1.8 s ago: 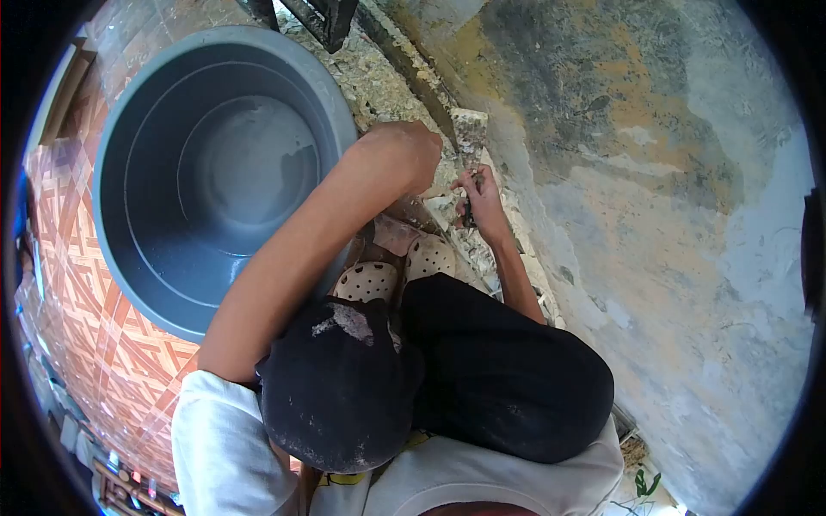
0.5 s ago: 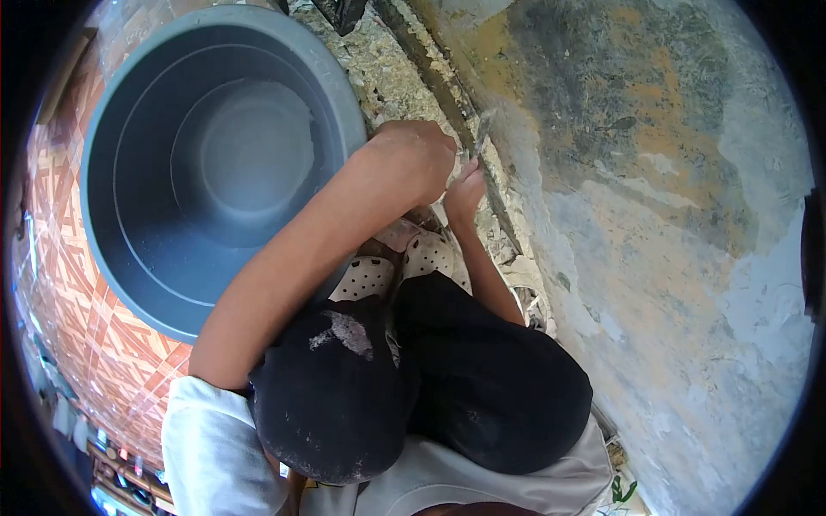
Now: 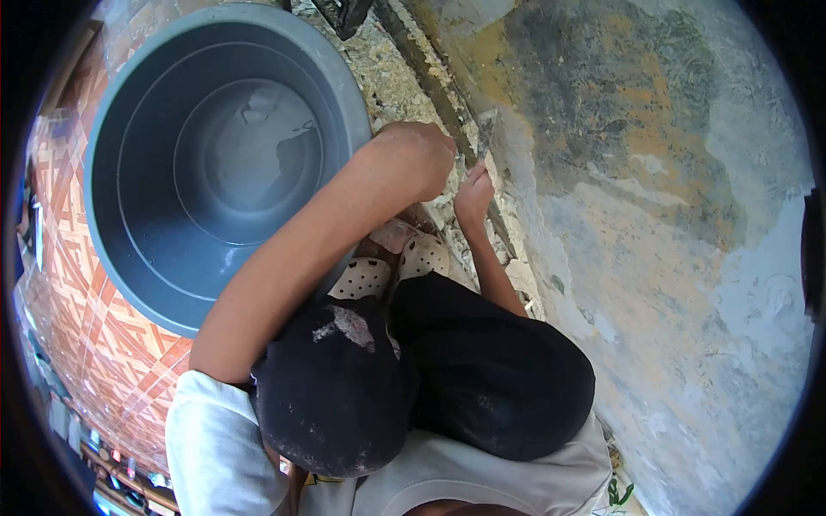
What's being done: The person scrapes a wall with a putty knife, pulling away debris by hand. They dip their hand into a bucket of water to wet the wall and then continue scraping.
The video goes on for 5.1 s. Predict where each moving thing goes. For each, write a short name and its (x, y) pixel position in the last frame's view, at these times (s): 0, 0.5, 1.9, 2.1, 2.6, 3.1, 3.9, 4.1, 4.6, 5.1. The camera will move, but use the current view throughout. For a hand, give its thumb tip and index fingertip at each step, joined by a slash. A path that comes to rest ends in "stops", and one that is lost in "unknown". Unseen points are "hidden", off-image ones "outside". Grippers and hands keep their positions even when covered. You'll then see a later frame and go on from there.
putty knife with dark handle: (483, 151) (479, 129) (478, 139) (474, 129) (475, 128) (478, 139) (473, 129) (482, 145) (478, 137) (472, 127)
right hand: (481, 160)/(470, 175) (480, 147)/(471, 164) (480, 144)/(460, 165) (476, 133)/(458, 157) (475, 136)/(460, 158) (475, 148)/(460, 170) (473, 137)/(461, 160) (486, 153)/(466, 173) (480, 148)/(460, 167) (472, 134)/(458, 158)

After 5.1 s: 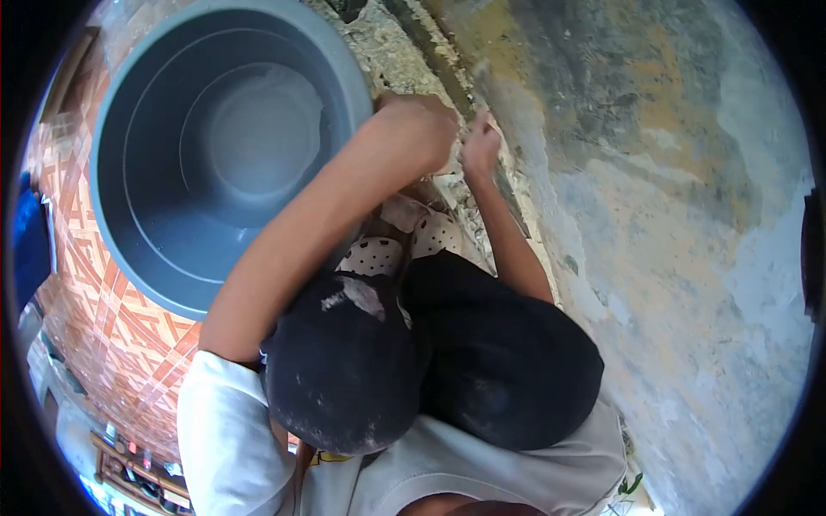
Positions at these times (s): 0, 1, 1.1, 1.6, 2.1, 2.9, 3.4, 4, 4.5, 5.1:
putty knife with dark handle: (481, 104) (545, 155) (549, 153) (516, 181) (531, 212) (535, 215) (536, 219) (529, 209) (529, 214) (561, 198)
left hand: (430, 140)/(424, 134) (477, 129)/(467, 125) (475, 128)/(465, 122) (248, 78)/(242, 92) (317, 134)/(293, 150) (609, 136)/(598, 133) (597, 122)/(589, 110) (286, 100)/(290, 112) (594, 84)/(583, 92) (508, 93)/(510, 97)
right hand: (482, 111)/(468, 135) (563, 186)/(571, 173) (574, 178)/(584, 185) (543, 204)/(553, 209) (559, 237)/(553, 235) (555, 240)/(551, 233) (559, 248)/(554, 242) (548, 231)/(554, 229) (550, 237)/(550, 230) (565, 220)/(567, 201)

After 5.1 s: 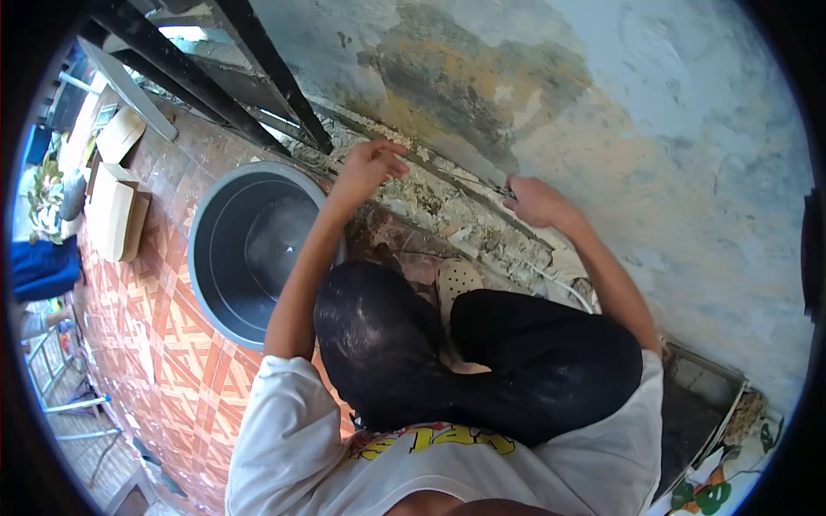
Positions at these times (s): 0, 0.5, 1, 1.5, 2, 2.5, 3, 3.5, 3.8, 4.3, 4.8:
putty knife with dark handle: (503, 192) (512, 187) (476, 169) (461, 171) (485, 180) (464, 156) (456, 170) (459, 172) (451, 167) (444, 150) (435, 157)
left hand: (392, 151)/(404, 151) (390, 180)/(391, 178) (390, 173)/(391, 170) (390, 174)/(391, 171) (390, 177)/(392, 173) (387, 176)/(389, 171) (391, 177)/(393, 172) (389, 175)/(391, 170) (390, 178)/(392, 172) (389, 175)/(391, 170) (390, 178)/(389, 177)
right hand: (515, 206)/(513, 191) (511, 191)/(519, 185) (484, 177)/(490, 175) (474, 186)/(475, 160) (493, 142)/(492, 150) (466, 157)/(466, 165) (450, 165)/(453, 171) (443, 159)/(443, 163) (437, 156)/(442, 166) (436, 157)/(431, 156) (428, 154)/(428, 161)

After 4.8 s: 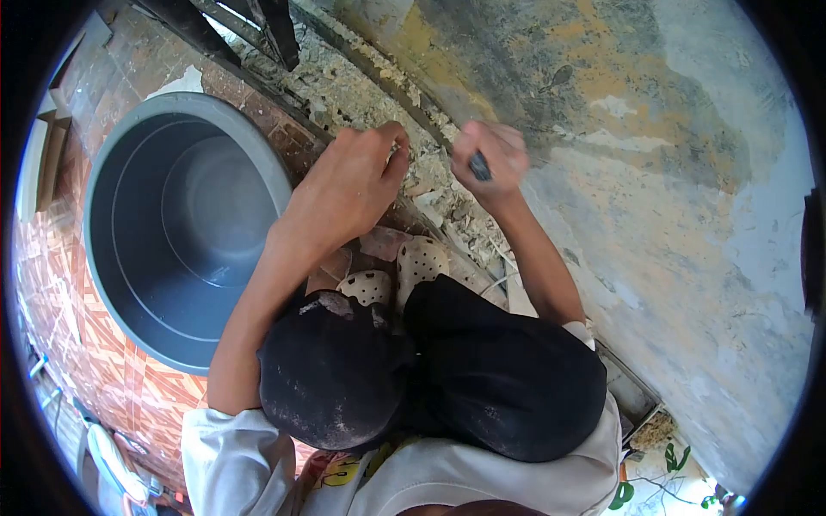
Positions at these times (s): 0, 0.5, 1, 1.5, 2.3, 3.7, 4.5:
putty knife with dark handle: (475, 139) (510, 147) (497, 139) (456, 134) (446, 128) (442, 119) (463, 125)
left hand: (401, 156)/(395, 149) (398, 156)/(397, 143) (395, 150)/(394, 139) (395, 157)/(394, 146) (394, 157)/(389, 156) (394, 150)/(395, 137) (388, 161)/(381, 159)
right hand: (466, 131)/(462, 141) (486, 148)/(479, 153) (485, 133)/(485, 144) (449, 129)/(456, 147) (440, 128)/(446, 151) (412, 96)/(424, 118) (433, 111)/(434, 124)

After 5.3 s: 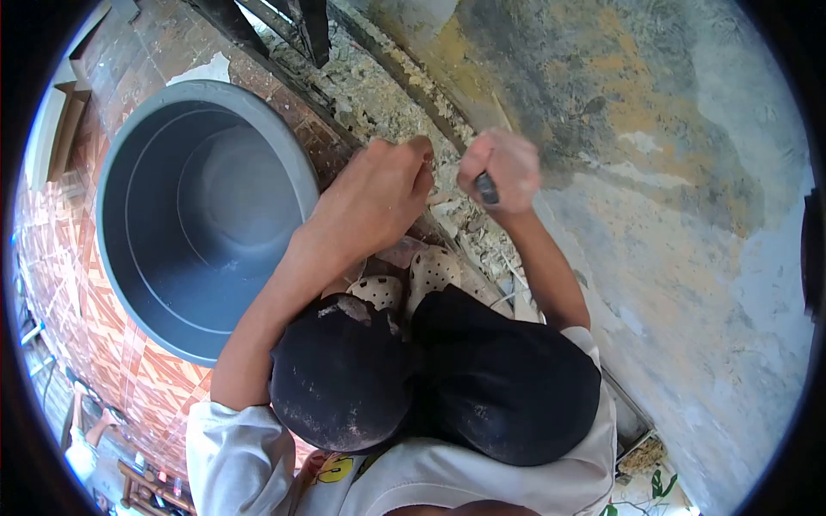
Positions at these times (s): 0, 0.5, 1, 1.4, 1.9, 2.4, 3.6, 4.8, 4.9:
putty knife with dark handle: (498, 146) (483, 129) (495, 142) (497, 187) (494, 179) (496, 155) (543, 273) (528, 261) (534, 253)
left hand: (421, 171)/(421, 162) (424, 171)/(423, 159) (425, 172)/(426, 158) (422, 172)/(425, 158) (427, 170)/(427, 156) (429, 170)/(429, 160) (431, 183)/(437, 172) (432, 178)/(434, 165) (417, 170)/(425, 157)
right hand: (466, 130)/(468, 144) (479, 119)/(480, 133) (486, 132)/(495, 154) (488, 168)/(487, 183) (483, 161)/(496, 188) (490, 149)/(498, 175) (526, 268)/(533, 263) (522, 290)/(516, 286) (534, 275)/(534, 276)

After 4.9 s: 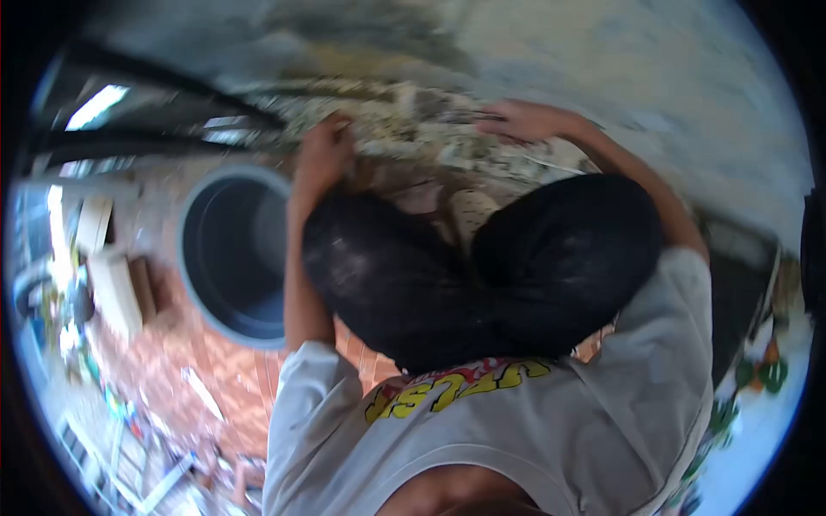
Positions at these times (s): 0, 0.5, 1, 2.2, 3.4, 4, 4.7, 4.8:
putty knife with dark handle: (467, 116) (439, 87) (458, 63) (451, 83) (446, 80) (434, 78) (442, 79) (439, 84)
right hand: (477, 130)/(491, 134) (470, 101)/(472, 100) (465, 66)/(492, 77) (451, 81)/(469, 104) (449, 80)/(466, 109) (437, 77)/(456, 98) (441, 81)/(455, 105) (439, 83)/(454, 107)

